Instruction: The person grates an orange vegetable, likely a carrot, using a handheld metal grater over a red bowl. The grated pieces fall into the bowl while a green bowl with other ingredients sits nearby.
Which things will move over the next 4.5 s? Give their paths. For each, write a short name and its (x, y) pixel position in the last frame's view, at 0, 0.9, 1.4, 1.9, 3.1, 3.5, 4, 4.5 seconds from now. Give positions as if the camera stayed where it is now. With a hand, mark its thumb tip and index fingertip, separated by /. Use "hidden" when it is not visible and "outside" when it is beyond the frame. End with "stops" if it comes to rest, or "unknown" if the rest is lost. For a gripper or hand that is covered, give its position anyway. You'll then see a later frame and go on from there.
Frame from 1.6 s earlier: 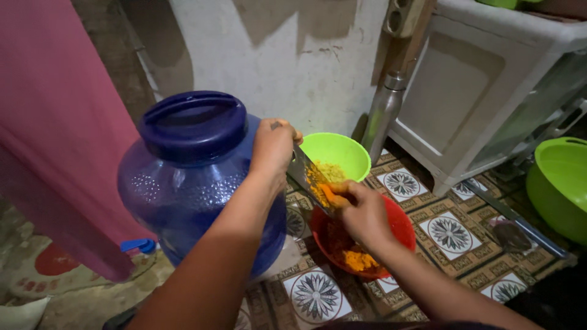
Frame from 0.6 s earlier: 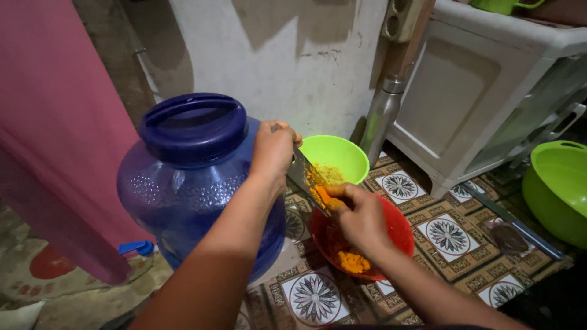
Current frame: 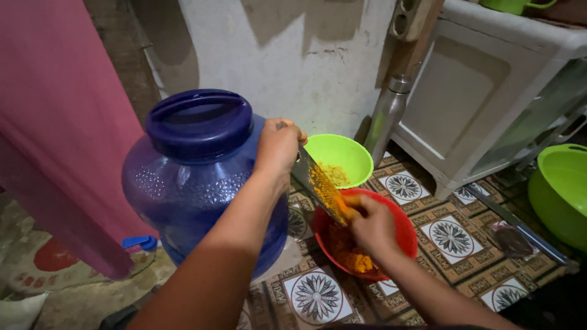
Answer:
orange vegetable piece: (344, 206) (362, 223) (354, 213) (354, 214) (342, 198) (341, 189) (341, 185) (339, 180)
right hand: (346, 208)/(343, 200) (361, 229)/(359, 221) (357, 216)/(351, 208) (351, 215)/(350, 215) (348, 207)/(341, 202) (349, 200)/(343, 193) (350, 194)/(345, 186) (349, 191)/(342, 178)

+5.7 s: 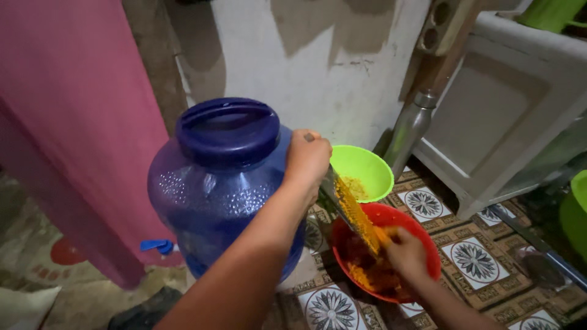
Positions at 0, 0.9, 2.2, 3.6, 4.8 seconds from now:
orange vegetable piece: (382, 237) (368, 214) (386, 235) hidden hidden
left hand: (325, 146)/(319, 136) (328, 148)/(329, 149) (321, 137)/(308, 126) (396, 264)/(375, 206) outside/(221, 268)
right hand: (377, 233)/(377, 234) (370, 218)/(367, 212) (394, 242)/(393, 235) (439, 249)/(461, 201) outside/(354, 317)

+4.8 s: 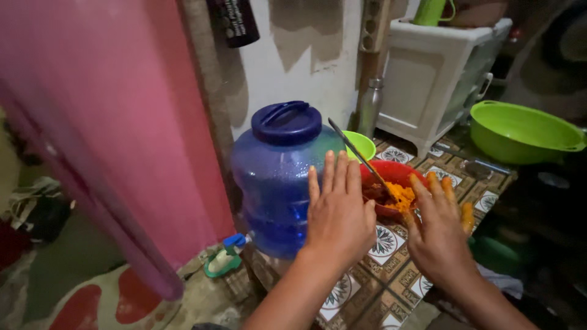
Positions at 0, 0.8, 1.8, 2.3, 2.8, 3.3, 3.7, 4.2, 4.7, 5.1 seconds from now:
flat metal grater: (363, 160) (363, 160) (363, 160) (363, 160) (363, 160) (363, 160) (383, 165) (386, 168) (386, 162) (377, 165)
left hand: (371, 203)/(349, 160) (331, 207)/(320, 158) (334, 197)/(324, 148) (379, 175)/(361, 134) (389, 151)/(370, 123) (388, 135)/(380, 128) (373, 118)/(368, 106) (379, 125)/(362, 113) (385, 109)/(371, 100) (380, 110)/(364, 107)
right hand: (406, 214)/(415, 177) (363, 217)/(383, 182) (363, 207)/(380, 169) (408, 178)/(419, 145) (428, 183)/(433, 153) (416, 177)/(411, 155) (426, 186)/(421, 176) (432, 210)/(426, 188) (425, 200)/(417, 186) (423, 188)/(422, 181)

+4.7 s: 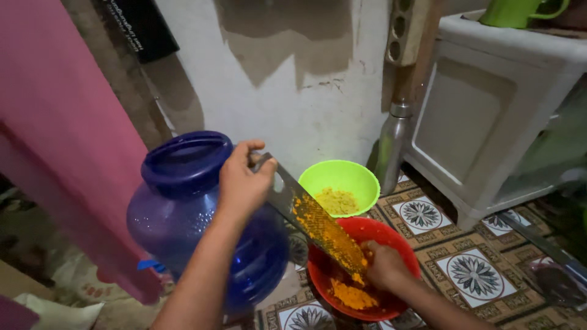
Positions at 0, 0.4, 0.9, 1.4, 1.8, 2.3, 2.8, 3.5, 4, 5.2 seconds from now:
flat metal grater: (312, 215) (298, 220) (284, 226) (279, 215) (279, 215) (280, 216) (282, 218) stops
orange vegetable piece: hidden (362, 245) (342, 251) (317, 228) (308, 223) (317, 227) (325, 233) (346, 247) (323, 232) (341, 242)
left hand: (272, 162)/(262, 147) (266, 162)/(258, 154) (257, 161)/(263, 163) (250, 159)/(261, 160) (251, 162)/(259, 164) (255, 164)/(260, 165) (255, 166)/(259, 166) (263, 157)/(267, 165) (263, 163)/(266, 168) (263, 161)/(266, 171)
right hand: (367, 268)/(364, 246) (363, 253)/(367, 243) (342, 257)/(341, 249) (321, 232)/(319, 226) (315, 228)/(311, 221) (324, 230)/(319, 226) (326, 233)/(326, 230) (350, 252)/(349, 247) (325, 233)/(325, 226) (337, 240)/(337, 238)

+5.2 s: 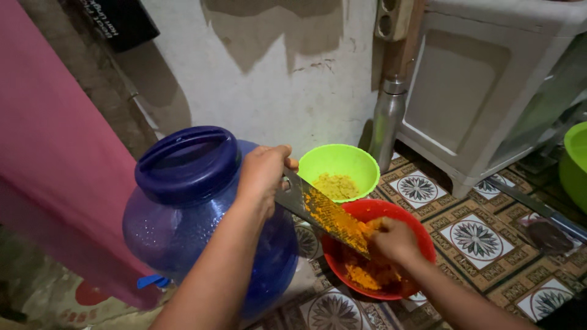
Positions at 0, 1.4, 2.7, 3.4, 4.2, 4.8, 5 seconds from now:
flat metal grater: (319, 209) (326, 212) (316, 206) (308, 201) (317, 210) (317, 207) (308, 201)
orange vegetable piece: (369, 229) (380, 236) (360, 224) (322, 207) (370, 236) (358, 226) (320, 207)
right hand: (365, 228)/(364, 226) (380, 241)/(382, 238) (358, 222)/(359, 220) (335, 215)/(328, 206) (363, 229)/(366, 231) (358, 223)/(357, 221) (329, 212)/(327, 207)

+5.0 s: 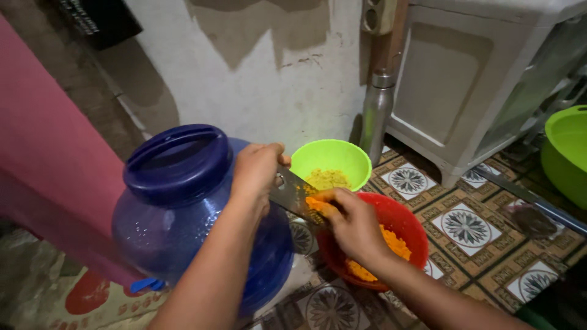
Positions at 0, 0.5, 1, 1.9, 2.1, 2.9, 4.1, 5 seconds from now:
flat metal grater: (303, 198) (302, 198) (301, 197) (314, 206) (313, 206) (300, 198) (312, 205) (305, 200)
orange vegetable piece: (315, 204) (314, 205) (314, 204) (363, 227) (361, 224) (307, 195) (355, 219) (319, 214)
right hand: (325, 208)/(322, 203) (328, 214)/(323, 205) (327, 212)/(325, 207) (369, 231)/(367, 225) (361, 224)/(359, 219) (318, 201)/(315, 195) (349, 214)/(351, 211) (329, 220)/(325, 214)

